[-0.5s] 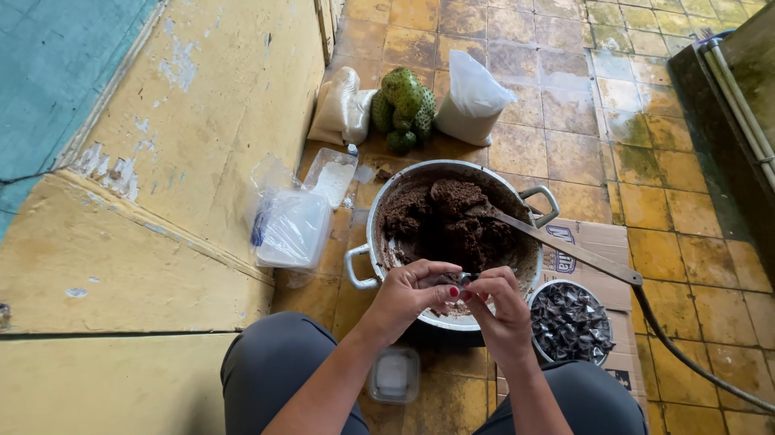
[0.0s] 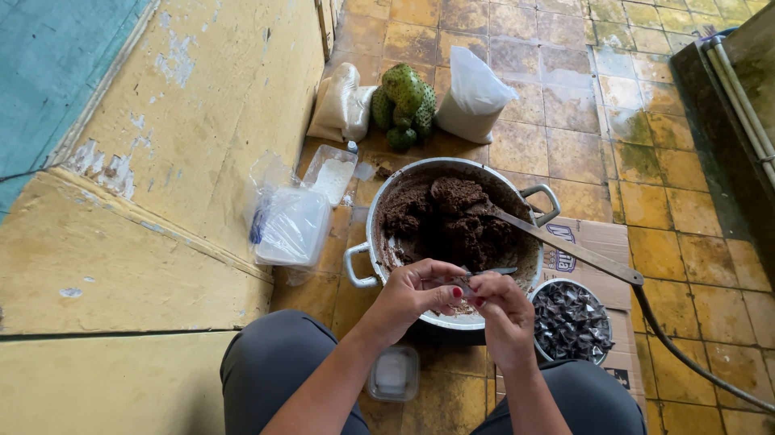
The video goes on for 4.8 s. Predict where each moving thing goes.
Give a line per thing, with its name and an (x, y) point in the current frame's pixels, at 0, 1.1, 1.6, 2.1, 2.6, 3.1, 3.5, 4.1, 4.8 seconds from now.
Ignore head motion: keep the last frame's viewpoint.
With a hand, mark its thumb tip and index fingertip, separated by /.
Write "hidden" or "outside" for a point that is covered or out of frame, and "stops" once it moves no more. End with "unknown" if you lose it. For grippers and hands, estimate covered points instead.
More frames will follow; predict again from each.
small piece of brown paste in clear plastic wrapper: (458, 285) (464, 290) (469, 296) (460, 281) (454, 281) (462, 296) (458, 281) stops
left hand: (460, 293)/(465, 276) (458, 291)/(466, 279) (467, 302)/(473, 288) (458, 284)/(462, 269) (448, 275)/(457, 259) (456, 282)/(458, 283) (448, 273)/(455, 264) (446, 271)/(451, 262) (453, 279)/(457, 272)
right hand: (480, 300)/(479, 299) (478, 295)/(456, 262) (482, 294)/(453, 262) (475, 285)/(469, 282) (470, 284)/(468, 279) (472, 284)/(469, 287) (472, 289)/(466, 274) (466, 290)/(464, 273) (469, 289)/(469, 281)

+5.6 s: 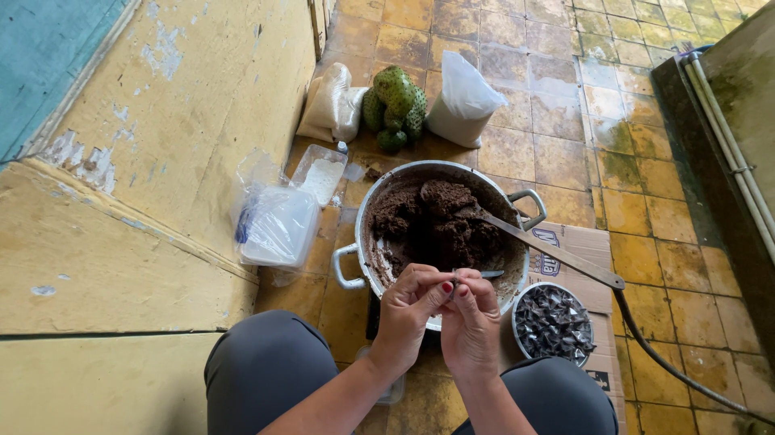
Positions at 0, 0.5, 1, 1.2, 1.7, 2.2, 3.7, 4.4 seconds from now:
left hand: (447, 288)/(451, 282) (444, 284)/(447, 272) (443, 285)/(443, 287) (444, 284)/(438, 290) (449, 292)/(453, 281) stops

